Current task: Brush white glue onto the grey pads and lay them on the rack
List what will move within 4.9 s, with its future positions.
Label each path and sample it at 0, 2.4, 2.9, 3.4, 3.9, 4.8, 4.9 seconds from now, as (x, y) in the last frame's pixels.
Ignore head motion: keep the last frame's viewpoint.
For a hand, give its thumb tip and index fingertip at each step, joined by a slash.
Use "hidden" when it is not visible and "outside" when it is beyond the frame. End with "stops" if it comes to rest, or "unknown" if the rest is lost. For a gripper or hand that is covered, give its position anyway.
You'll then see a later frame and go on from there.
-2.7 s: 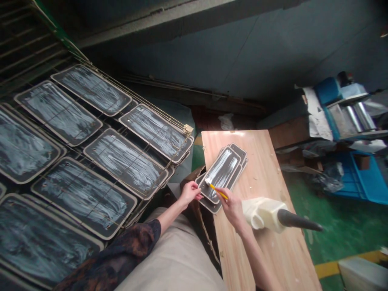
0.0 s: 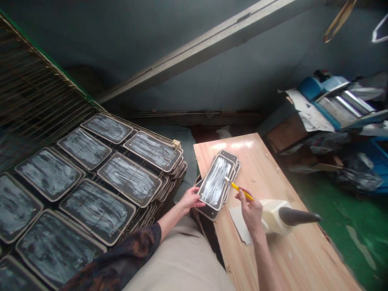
yellow-handled brush: (239, 189) hidden (235, 176) (223, 209) (230, 181) (221, 175) (216, 186)
grey pad with beige border: (216, 181) (81, 147) stops
left hand: (204, 199)/(202, 191) (97, 167)/(96, 166) (199, 203)/(192, 202) (203, 203)/(198, 206) stops

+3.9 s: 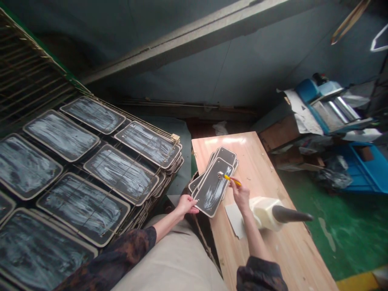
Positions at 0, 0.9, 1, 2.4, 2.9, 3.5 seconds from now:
yellow-handled brush: (230, 179) (222, 173) (216, 185) (231, 182) (217, 224) (221, 200)
right hand: (232, 181)/(230, 179) (221, 176)/(219, 174) (217, 186)/(214, 184) (230, 185)/(228, 181) (217, 228)/(213, 222) (225, 202)/(222, 198)

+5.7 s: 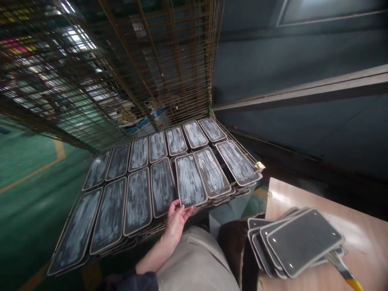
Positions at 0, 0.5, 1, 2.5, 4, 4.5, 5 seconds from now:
grey pad with beige border: (305, 240) (305, 240) (305, 240) (305, 240) (305, 248) (302, 249) (298, 250)
left hand: (186, 206)/(181, 202) (187, 206)/(184, 202) (197, 223)/(196, 223) (257, 232)/(251, 230) (286, 247)/(278, 236) unknown

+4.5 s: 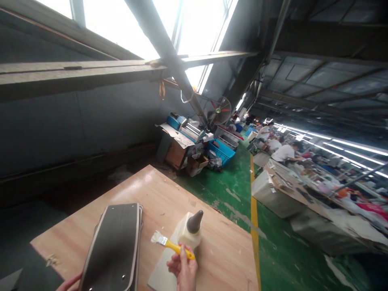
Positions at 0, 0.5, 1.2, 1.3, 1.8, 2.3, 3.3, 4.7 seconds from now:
yellow-handled brush: (173, 247) (155, 244) (121, 225) (119, 226) outside (112, 233) (84, 289) (121, 227)
grey pad with beige border: (108, 262) (106, 268) (101, 271) (101, 272) (99, 268) stops
right hand: (184, 247)/(180, 246) (164, 245)/(161, 245) (119, 230)/(117, 227) (118, 229)/(117, 227) outside (111, 237)/(114, 233) outside (117, 231)/(120, 228)

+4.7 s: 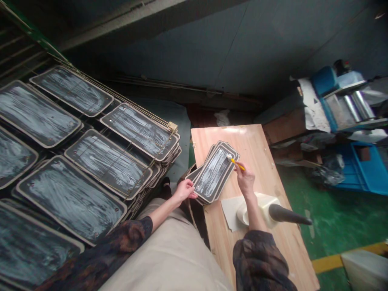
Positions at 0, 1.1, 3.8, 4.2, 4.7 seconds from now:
yellow-handled brush: (238, 164) (217, 179) (242, 185) (241, 169) (236, 164)
grey pad with beige border: (214, 172) (215, 172) (61, 84) stops
left hand: (198, 187)/(193, 186) (197, 187)/(194, 186) (96, 105)/(98, 107) (204, 182)/(198, 182) (204, 180)/(197, 180)
right hand: (237, 165)/(235, 164) (218, 183)/(215, 179) (247, 190)/(246, 186) (244, 172)/(240, 168) (236, 168)/(233, 165)

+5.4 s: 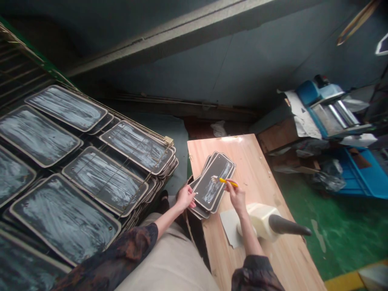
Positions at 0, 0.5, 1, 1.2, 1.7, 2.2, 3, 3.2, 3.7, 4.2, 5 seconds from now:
yellow-handled brush: (226, 181) (217, 173) (222, 167) (209, 188) (229, 179) (221, 181) (213, 210) (209, 203) (214, 193) (238, 170) (233, 166)
right hand: (229, 183)/(226, 181) (217, 177)/(215, 175) (222, 170)/(220, 168) (211, 191)/(208, 188) (232, 180)/(229, 179) (221, 184)/(219, 182) (214, 214)/(211, 210) (213, 206)/(210, 204) (220, 190)/(218, 189) (242, 171)/(240, 170) (237, 167)/(235, 165)

